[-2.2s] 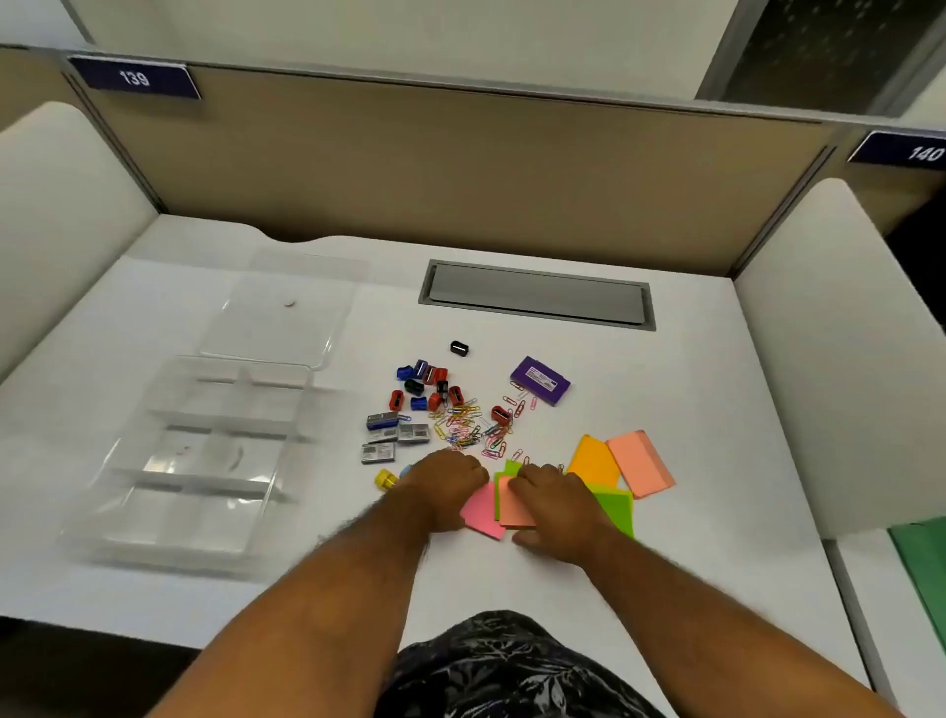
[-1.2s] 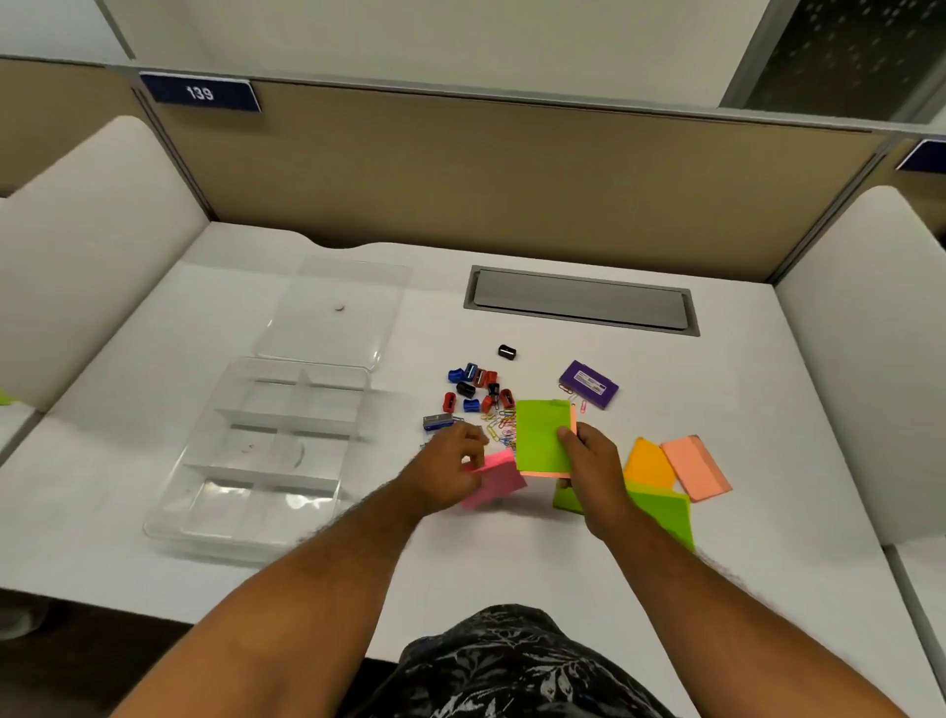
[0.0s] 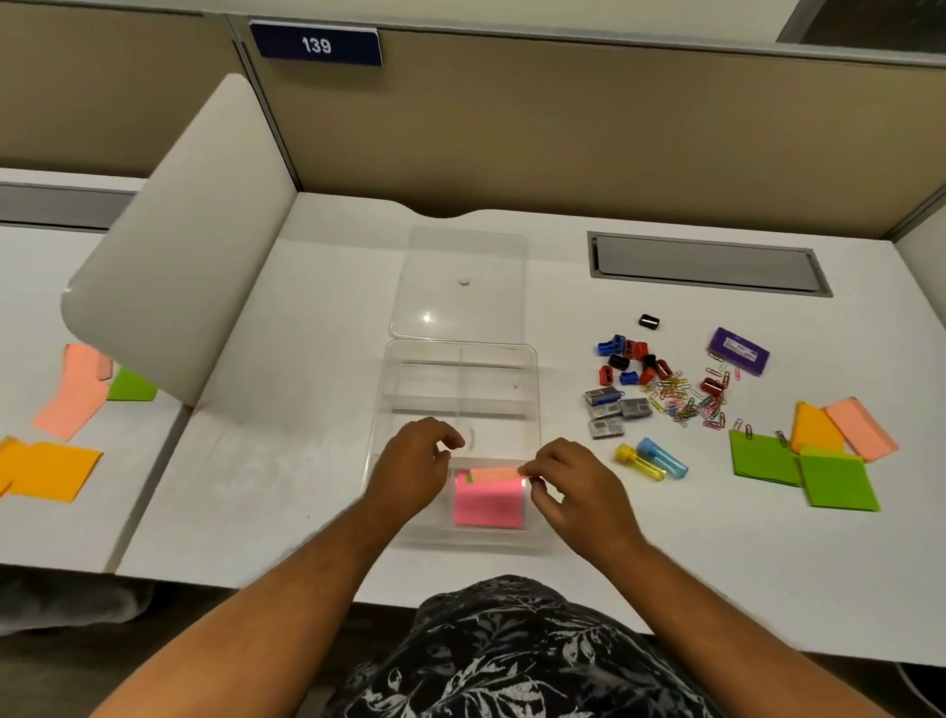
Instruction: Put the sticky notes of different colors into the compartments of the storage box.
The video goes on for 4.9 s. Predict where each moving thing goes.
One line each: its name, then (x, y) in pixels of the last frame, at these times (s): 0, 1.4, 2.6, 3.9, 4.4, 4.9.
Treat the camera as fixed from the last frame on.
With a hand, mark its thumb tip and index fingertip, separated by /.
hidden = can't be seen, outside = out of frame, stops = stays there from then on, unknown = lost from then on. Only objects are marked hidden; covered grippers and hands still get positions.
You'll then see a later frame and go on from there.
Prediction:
green and peach sticky note pad: (492, 477) (489, 516) stops
green sticky note pad: (766, 457) (766, 457) (826, 444) (502, 491) (486, 511) hidden
green sticky note pad: (838, 481) (838, 481) (824, 494) (559, 461) (503, 483) (495, 499)
left hand: (442, 453)/(460, 445) (748, 463)/(745, 436) (811, 443)/(795, 444) (495, 470)/(496, 466) (437, 438)/(452, 436) (494, 436)/(504, 431)
right hand: (534, 481)/(523, 471) (790, 472)/(783, 448) (839, 490)/(849, 469) (582, 446)/(564, 432) (525, 462)/(504, 455) (528, 479)/(518, 473)

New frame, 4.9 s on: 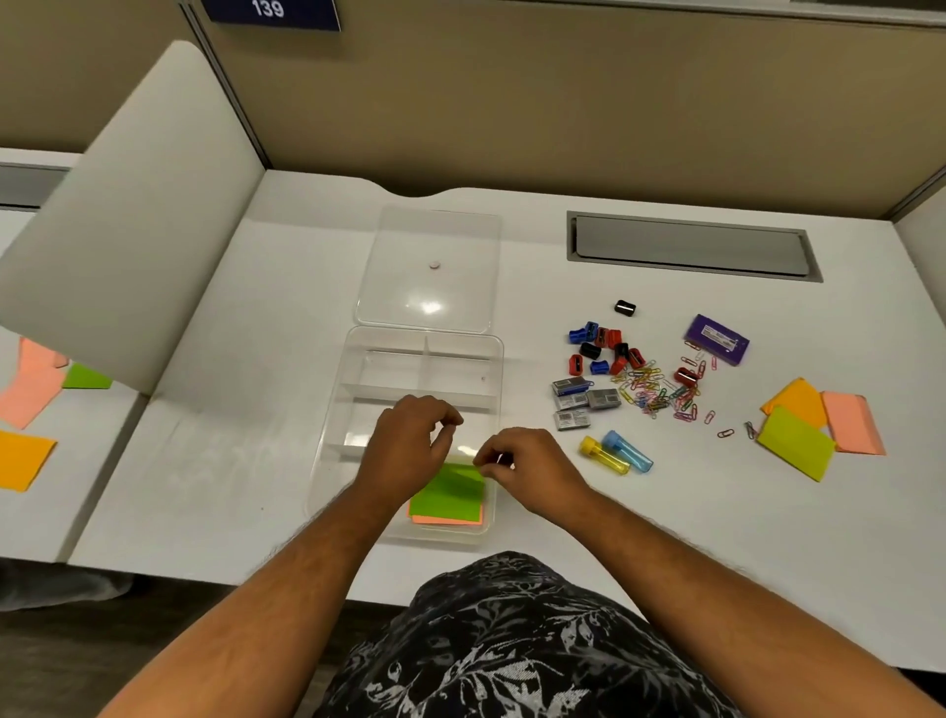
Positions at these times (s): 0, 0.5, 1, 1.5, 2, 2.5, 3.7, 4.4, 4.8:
yellow-green sticky note pad: (797, 443) (797, 443) (797, 443) (797, 443) (817, 446) (857, 444) (437, 482) (430, 470) hidden
peach sticky note pad: (853, 422) (853, 422) (853, 422) (853, 422) (852, 411) (838, 414) (498, 448) (446, 494) (457, 499)
left hand: (449, 429)/(460, 424) (444, 475)/(447, 469) (597, 446)/(600, 428) (786, 435)/(776, 409) (809, 460)/(795, 410) (842, 436)/(834, 427) (414, 461)/(417, 448) (402, 444)/(415, 444) (519, 438)/(526, 428)
right hand: (485, 472)/(475, 466) (486, 476)/(479, 472) (621, 459)/(621, 439) (825, 453)/(834, 437) (850, 428)/(884, 421) (853, 433)/(864, 423) (528, 431)/(508, 420) (459, 469)/(452, 460) (553, 441)/(555, 427)

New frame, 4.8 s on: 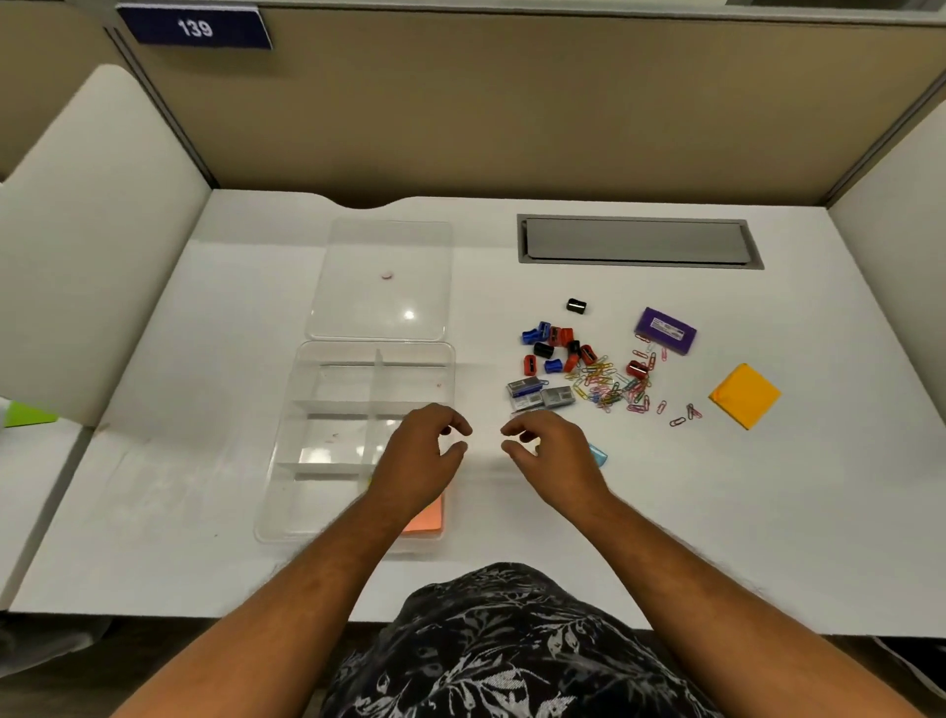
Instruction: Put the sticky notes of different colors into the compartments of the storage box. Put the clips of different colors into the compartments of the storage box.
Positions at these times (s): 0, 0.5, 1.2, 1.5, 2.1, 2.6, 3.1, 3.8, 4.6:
orange sticky note pad: (745, 395) (745, 395) (738, 404) (704, 390) (457, 464) (416, 502) (420, 512) stops
small red clip: (529, 364) (529, 364) (529, 364) (529, 364) (529, 364) (529, 364) (529, 364) (538, 365) (426, 378)
small red clip: (571, 363) (571, 363) (571, 363) (571, 363) (571, 363) (571, 363) (571, 363) (578, 364) (444, 382)
left hand: (471, 443)/(477, 433) (704, 415)/(704, 395) (752, 413)/(732, 381) (709, 369)/(703, 362) (448, 436)/(461, 429) (392, 475)/(397, 468) (476, 417)/(477, 406) (548, 366)/(536, 356) (433, 365)/(422, 361)
right hand: (507, 444)/(508, 429) (725, 414)/(729, 396) (773, 391)/(768, 378) (749, 371)/(745, 363) (498, 446)/(493, 435) (434, 473)/(431, 471) (515, 417)/(520, 411) (573, 357)/(583, 351) (446, 368)/(440, 366)

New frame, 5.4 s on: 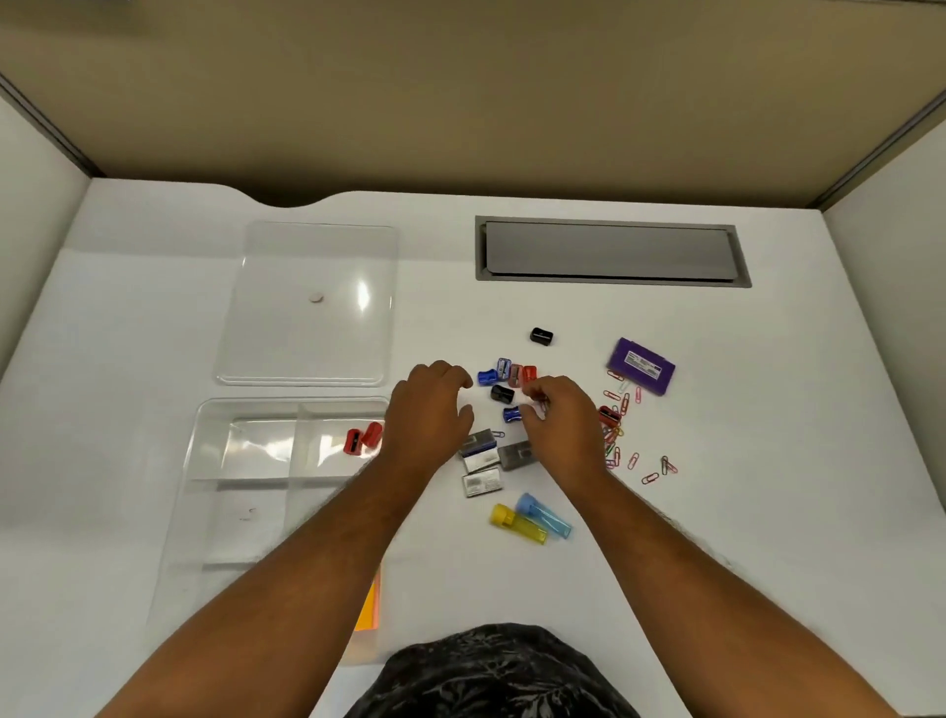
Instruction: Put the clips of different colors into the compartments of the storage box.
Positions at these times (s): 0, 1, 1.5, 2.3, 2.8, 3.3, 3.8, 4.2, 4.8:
small blue clip: (488, 376) (412, 401) (332, 437) stops
small red clip: hidden (449, 402) (371, 435) (377, 457) stops
small blue clip: (511, 415) (511, 415) (511, 415) (516, 411) (505, 402) (341, 435) (334, 464) stops
small black clip: (544, 391) (544, 391) (544, 391) (542, 391) (539, 386) (382, 436) (365, 447) (351, 456) hidden
small black clip: (501, 394) (501, 394) (501, 394) (501, 394) (501, 394) (501, 394) (501, 394) (501, 394) (535, 397)
left hand: (468, 403)/(469, 379) (417, 412)/(402, 392) (339, 436)/(318, 416) (521, 411)/(507, 387) (504, 402)/(500, 388) (352, 434)/(336, 425) (431, 410)/(423, 390) (494, 382)/(519, 346) (507, 384)/(512, 374)
right hand: (525, 407)/(529, 390) (442, 415)/(442, 397) (364, 449)/(359, 422) (545, 406)/(553, 385) (533, 393)/(542, 380) (376, 449)/(379, 430) (467, 419)/(468, 397) (510, 402)/(530, 361) (530, 400)/(536, 381)

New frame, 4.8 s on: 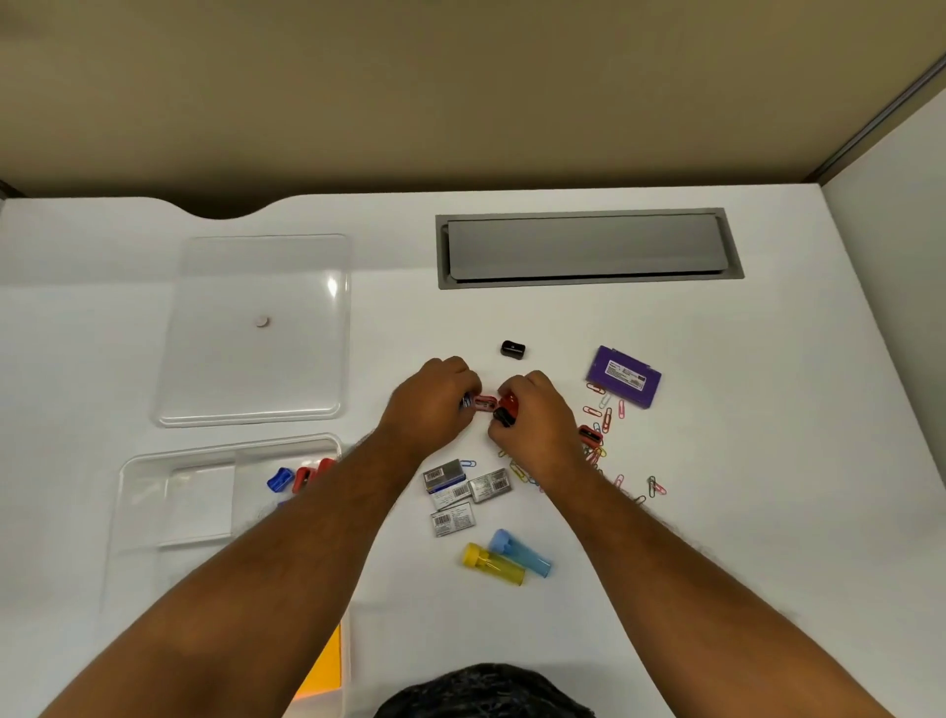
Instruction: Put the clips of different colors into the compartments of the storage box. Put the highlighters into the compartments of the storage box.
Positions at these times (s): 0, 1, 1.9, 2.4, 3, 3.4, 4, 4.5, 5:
small translucent blue clip: (469, 401) (308, 456) (256, 496) stops
small translucent red clip: (483, 403) (321, 445) (290, 476) (290, 476) (290, 476) hidden hidden hidden hidden
small red clip: (508, 403) (370, 451) hidden hidden hidden hidden hidden hidden hidden
small black clip: (503, 417) (362, 468) hidden hidden hidden hidden hidden hidden hidden
small black clip: (513, 349) (513, 349) (513, 349) (516, 358) (392, 473) (261, 511) hidden hidden hidden
small red clip: (590, 435) (590, 435) (589, 434) (588, 433) (458, 454) (308, 496) hidden hidden hidden
yellow highlighter: (492, 564) (492, 564) (492, 564) (492, 564) (492, 564) (492, 564) (492, 564) (491, 571) (410, 570)
blue highlighter: (520, 552) (520, 552) (520, 552) (520, 552) (520, 552) (517, 549) (512, 545) (514, 544) (438, 528)
left hand: (468, 408)/(474, 395) (310, 465)/(297, 446) (431, 423)/(427, 389) (505, 362)/(519, 348) (389, 484)/(384, 446) (279, 518)/(254, 478) (446, 587)/(461, 547) (476, 578)/(480, 559) (400, 600)/(387, 556)
right hand: (495, 424)/(502, 400) (340, 481)/(340, 443) (492, 425)/(496, 396) (577, 438)/(578, 418) (444, 466)/(442, 452) (310, 509)/(310, 487) (497, 561)/(511, 531) (518, 573)/(517, 540) (435, 574)/(438, 520)

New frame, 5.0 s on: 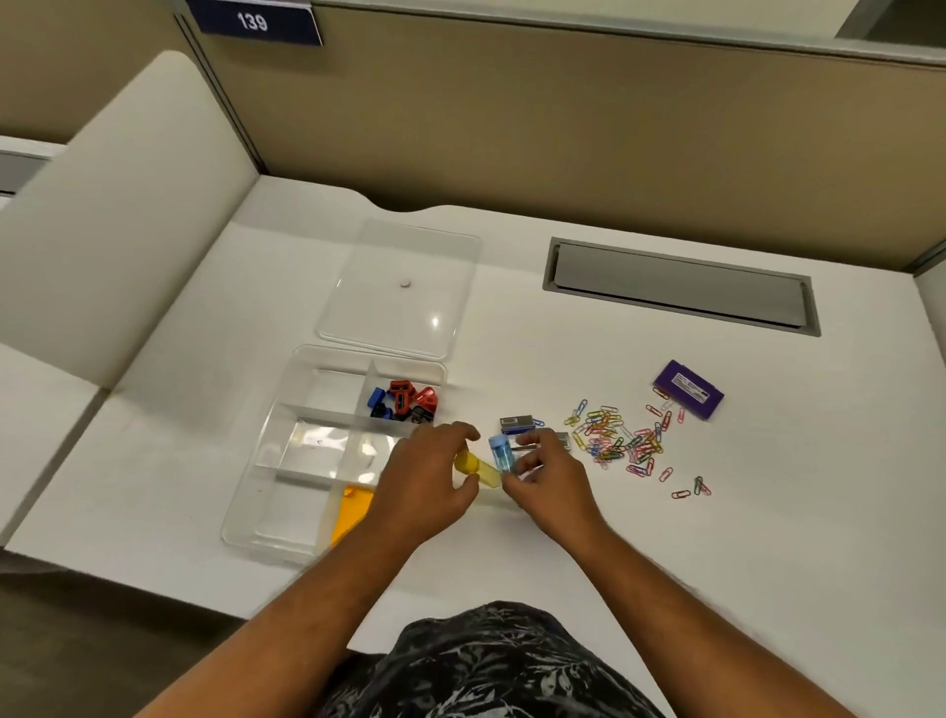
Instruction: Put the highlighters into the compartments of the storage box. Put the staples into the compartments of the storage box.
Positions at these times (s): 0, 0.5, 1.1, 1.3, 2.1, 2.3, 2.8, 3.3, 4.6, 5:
yellow highlighter: (477, 468) (376, 442) (376, 442) (374, 443) (368, 450) stops
blue highlighter: (503, 454) (413, 437) (400, 456) stops
small grey staple box: (546, 441) (546, 441) (546, 441) (546, 441) (549, 442) (549, 450) (540, 451) (377, 394) (346, 383) (346, 383)
small grey staple box: (512, 459) (512, 459) (512, 459) (514, 459) (520, 459) (523, 462) (513, 463) (338, 390) (321, 383) (321, 383)
left hand: (471, 473)/(469, 439) (374, 432)/(376, 407) (373, 439)/(369, 421) (397, 441)/(392, 416) (513, 464)/(523, 443) (514, 470)/(523, 452) (503, 463)/(509, 448) (333, 388)/(326, 369) (472, 408)/(474, 386) (516, 417)/(516, 411)
right hand: (497, 476)/(508, 437) (388, 457)/(407, 415) (375, 457)/(403, 417) (415, 455)/(436, 425) (552, 455)/(561, 423) (556, 455)/(560, 440) (529, 463)/(543, 454) (364, 410)/(377, 389) (488, 436)/(513, 408) (493, 438)/(537, 397)

